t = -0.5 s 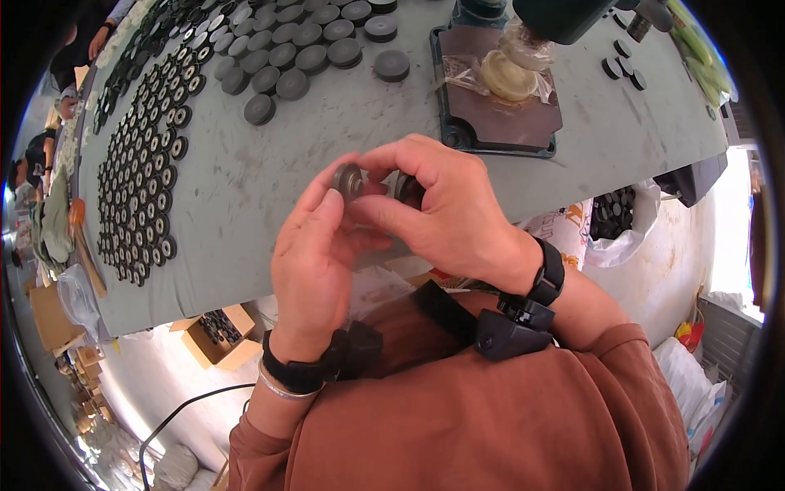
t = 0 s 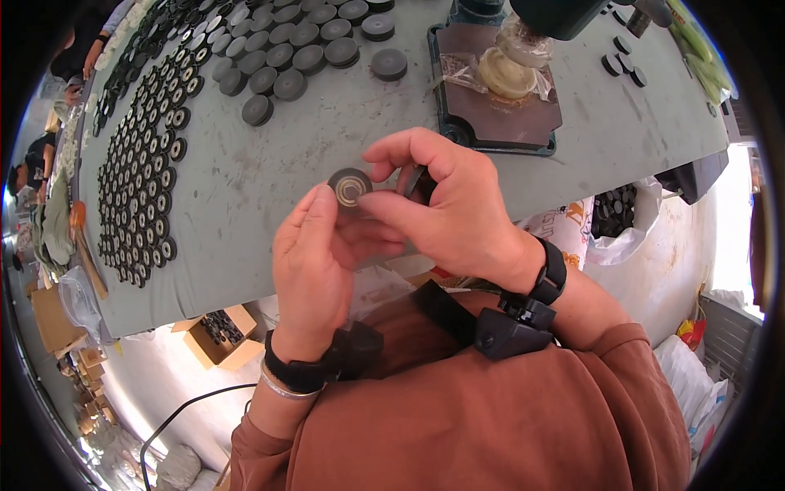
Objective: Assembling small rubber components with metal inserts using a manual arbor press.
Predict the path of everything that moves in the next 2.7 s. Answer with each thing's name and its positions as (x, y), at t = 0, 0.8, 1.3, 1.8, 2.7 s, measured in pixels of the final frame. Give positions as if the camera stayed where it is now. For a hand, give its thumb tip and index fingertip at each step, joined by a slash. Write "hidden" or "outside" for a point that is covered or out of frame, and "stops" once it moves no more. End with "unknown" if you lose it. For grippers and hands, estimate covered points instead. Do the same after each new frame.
black rubber wheel with metal insert: (350, 188) (330, 191) (331, 199) (384, 218) (672, 106)
black rubber cap pieces: (418, 184) (406, 171) (412, 177) hidden hidden
left hand: (320, 189)/(364, 180) (293, 189)/(341, 186) (287, 191)/(338, 180) (357, 202)/(381, 187) (437, 202)/(425, 199)
right hand: (376, 193)/(377, 160) (446, 100)/(390, 141) (424, 121)/(386, 153) (398, 219)/(397, 223) (673, 99)/(670, 107)

